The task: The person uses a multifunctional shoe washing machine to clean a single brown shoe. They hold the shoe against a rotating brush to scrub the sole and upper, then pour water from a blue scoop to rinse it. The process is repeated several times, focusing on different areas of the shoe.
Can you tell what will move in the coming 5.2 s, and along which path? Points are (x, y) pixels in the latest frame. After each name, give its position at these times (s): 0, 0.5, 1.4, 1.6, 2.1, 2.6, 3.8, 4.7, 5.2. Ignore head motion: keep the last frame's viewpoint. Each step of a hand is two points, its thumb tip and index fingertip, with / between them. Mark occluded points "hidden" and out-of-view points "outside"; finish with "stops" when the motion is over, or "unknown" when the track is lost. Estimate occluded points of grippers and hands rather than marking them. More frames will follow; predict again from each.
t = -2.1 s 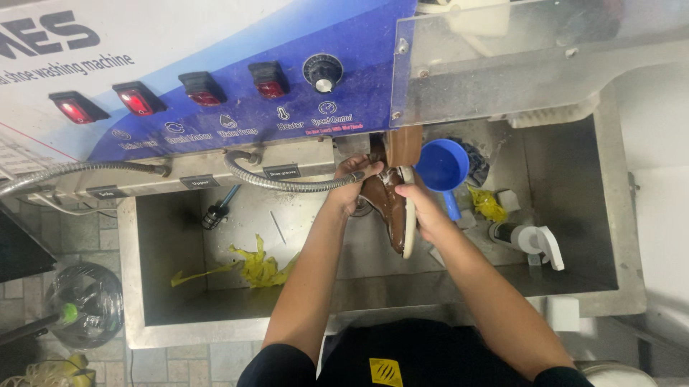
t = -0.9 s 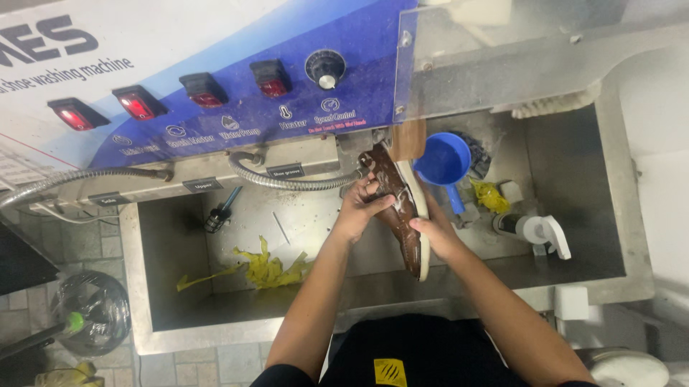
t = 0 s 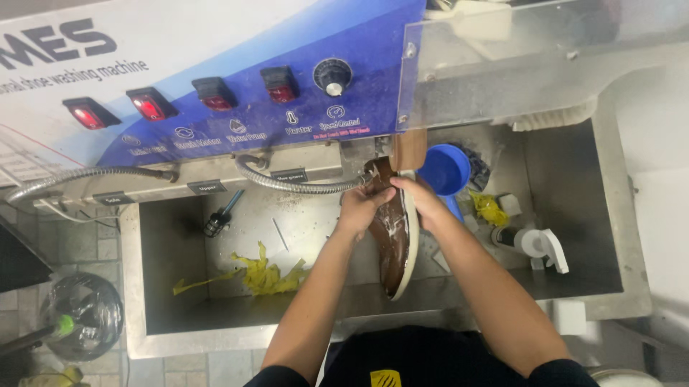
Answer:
brown shoe with white sole: (395, 227) (393, 228) (407, 210) (408, 207) (395, 194) (393, 185) (391, 190) (400, 205) (405, 213)
left hand: (392, 191)/(392, 183) (387, 215)/(384, 195) (399, 212)/(396, 203) (401, 216)/(395, 204) (390, 197)/(390, 189) (383, 178)/(382, 170) (389, 185)/(392, 183) (401, 234)/(403, 225) (377, 197)/(363, 184)
right hand: (396, 180)/(389, 178) (390, 199)/(396, 170) (392, 199)/(402, 168) (394, 207)/(411, 164) (401, 220)/(410, 177) (405, 169)/(385, 171) (400, 182)/(392, 175) (412, 232)/(419, 181) (410, 217)/(407, 185)

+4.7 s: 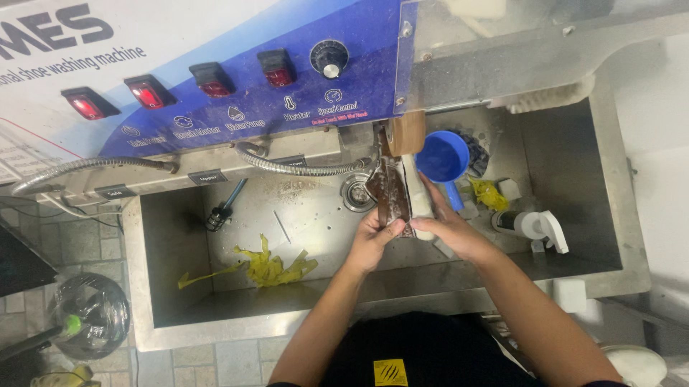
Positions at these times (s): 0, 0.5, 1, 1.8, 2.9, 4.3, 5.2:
brown shoe with white sole: (399, 193) (405, 202) (400, 193) (418, 218) (418, 227) (402, 215) (419, 223)
left hand: (401, 223)/(403, 214) (376, 186)/(363, 174) (386, 167)/(381, 153) (411, 212)/(383, 163) (413, 228)/(385, 174) (424, 214)/(383, 165) (384, 231)/(411, 208)
right hand: (412, 220)/(418, 169) (410, 206)/(407, 175) (407, 184)/(401, 169) (431, 241)/(429, 190) (432, 258)/(433, 202) (400, 216)/(414, 163) (429, 272)/(446, 191)

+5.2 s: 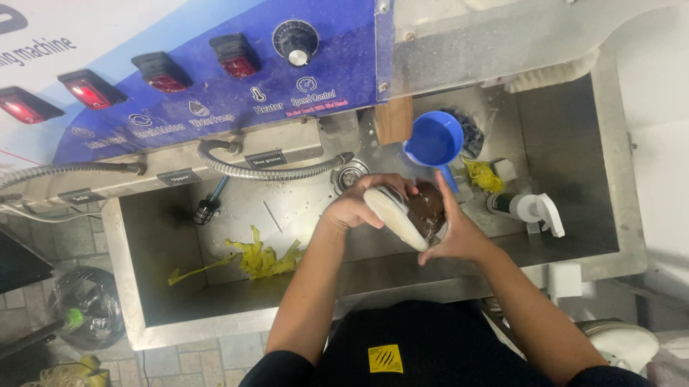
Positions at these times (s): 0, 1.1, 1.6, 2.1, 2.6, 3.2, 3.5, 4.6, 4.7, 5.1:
brown shoe with white sole: (410, 214) (417, 195) (420, 212) (418, 210) (400, 177) (400, 192) (395, 174) (415, 211) (406, 199) (400, 167)
left hand: (373, 224)/(401, 199) (379, 140)/(394, 135) (376, 155)/(386, 144) (381, 159)/(387, 148) (380, 163)/(389, 157) (384, 193)/(381, 173) (378, 163)/(373, 157) (369, 247)/(351, 178) (364, 238)/(338, 176) (351, 206)/(338, 164)
right hand: (422, 263)/(439, 178) (427, 193)/(419, 191) (437, 235)/(430, 228) (443, 223)/(434, 218) (421, 159)/(408, 153) (425, 185)/(412, 178) (418, 152)/(404, 150) (462, 177)/(440, 177) (488, 171)/(442, 162) (439, 172)/(450, 127)

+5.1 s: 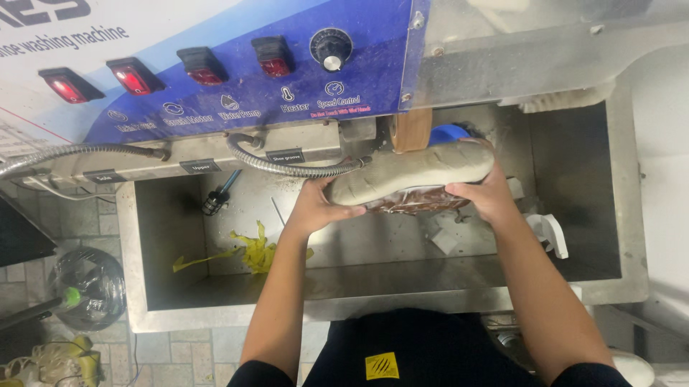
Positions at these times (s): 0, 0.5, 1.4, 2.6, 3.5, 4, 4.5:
brown shoe with white sole: (410, 180) (401, 167) (397, 175) (398, 172) (380, 180) (397, 171) (389, 191)
left hand: (360, 214)/(350, 172) (362, 180)/(351, 159) (357, 183)/(345, 163) (356, 178)/(344, 160) (335, 185)/(322, 169) (353, 192)/(338, 166) (345, 234)/(325, 185)
right hand: (449, 188)/(462, 144) (440, 157)/(449, 137) (437, 165)/(444, 141) (443, 163)/(457, 136) (420, 170)/(436, 139) (438, 168)/(456, 132) (427, 212)/(445, 151)

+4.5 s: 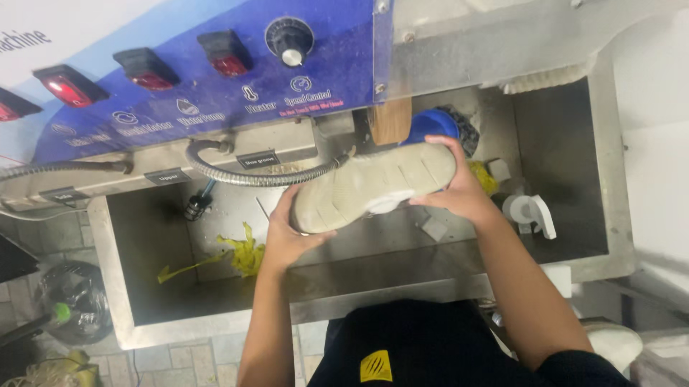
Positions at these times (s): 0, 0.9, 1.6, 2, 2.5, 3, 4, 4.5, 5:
brown shoe with white sole: (374, 187) (397, 173) (394, 166) (394, 164) (391, 169) (398, 192) (410, 209) (420, 209) (431, 208)
left hand: (331, 235)/(306, 185) (372, 224)/(333, 184) (368, 215)/(338, 181) (369, 215)/(339, 181) (367, 216)/(338, 184) (366, 241)/(326, 183) (372, 265)/(358, 211) (409, 258)/(384, 188) (443, 209)/(421, 140)
right hand: (413, 206)/(428, 142) (424, 171)/(430, 118) (420, 156)/(436, 121) (420, 153)/(437, 120) (414, 157)/(432, 125) (432, 212)/(453, 146) (450, 186)/(456, 142) (433, 209)/(429, 183) (441, 213)/(457, 161)

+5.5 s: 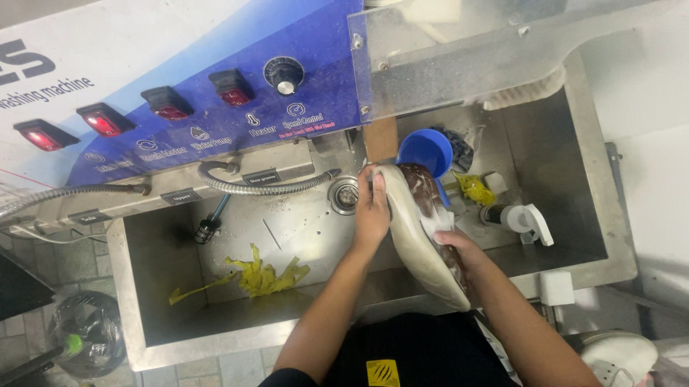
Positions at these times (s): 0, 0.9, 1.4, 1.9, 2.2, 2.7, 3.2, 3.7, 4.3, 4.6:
brown shoe with white sole: (422, 229) (404, 209) (411, 216) (403, 205) (411, 224) (412, 241) (396, 241) (398, 212) (391, 212) (397, 229)
left hand: (379, 178)/(376, 167) (366, 161)/(376, 171) (371, 170)/(376, 168) (365, 161)/(375, 165) (372, 183)/(378, 180) (409, 243)/(340, 187) (359, 186)/(353, 173) (380, 191)/(371, 164) (368, 184)/(379, 178) (376, 210)/(361, 179)
right hand: (439, 238)/(423, 229) (409, 178)/(395, 186) (423, 193)/(405, 198) (414, 185)/(399, 188) (426, 207)/(413, 210) (448, 257)/(424, 228) (397, 270)/(414, 193) (396, 202)/(394, 164) (386, 193)/(378, 167) (397, 220)/(390, 180)

